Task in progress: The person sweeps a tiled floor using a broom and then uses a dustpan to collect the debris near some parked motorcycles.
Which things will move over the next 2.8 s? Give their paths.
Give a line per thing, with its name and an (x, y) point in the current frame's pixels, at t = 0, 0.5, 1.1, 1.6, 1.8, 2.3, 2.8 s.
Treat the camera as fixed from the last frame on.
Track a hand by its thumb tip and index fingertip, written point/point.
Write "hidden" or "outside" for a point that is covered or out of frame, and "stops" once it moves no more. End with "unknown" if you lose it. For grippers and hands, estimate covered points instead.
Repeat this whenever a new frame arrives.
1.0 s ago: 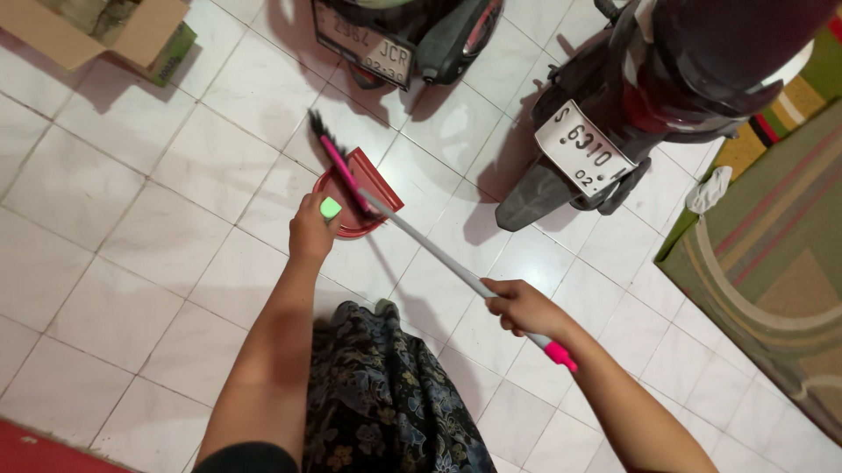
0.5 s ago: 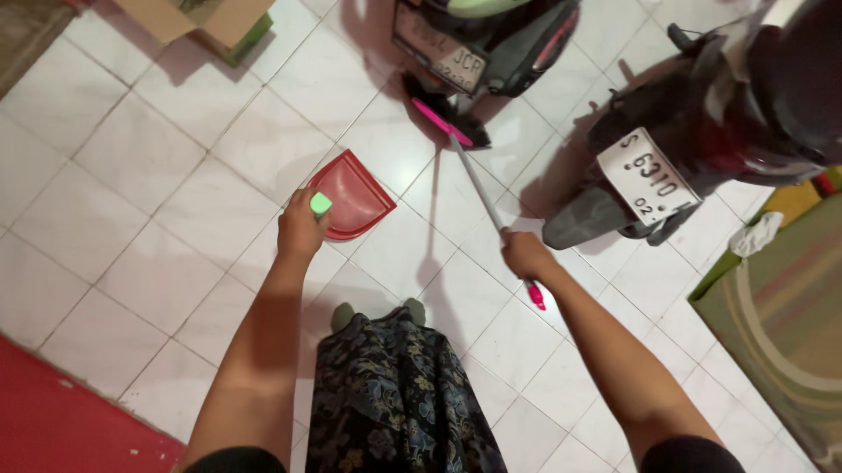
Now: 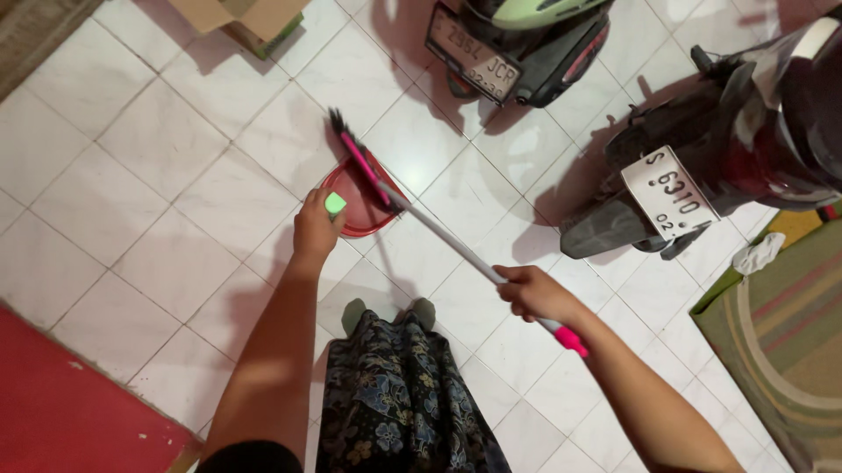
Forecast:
pink broom with gray handle and black bristles: (443, 234) (442, 146) (379, 214) (442, 230) (453, 267) (417, 330) (349, 365)
red dustpan with green-tipped handle: (359, 198) (306, 181) (285, 188) (244, 256) (247, 296) (275, 335) (253, 341)
left hand: (343, 209)/(331, 194) (290, 206)/(277, 186) (268, 211)/(250, 195) (216, 281)/(197, 263) (221, 316)/(204, 302) (257, 352)/(241, 336) (234, 359)/(215, 345)
right hand: (502, 290)/(494, 270) (475, 205)/(472, 198) (452, 269)/(448, 250) (484, 285)/(482, 284) (487, 312)/(487, 314) (454, 387)/(451, 375) (417, 416)/(413, 385)

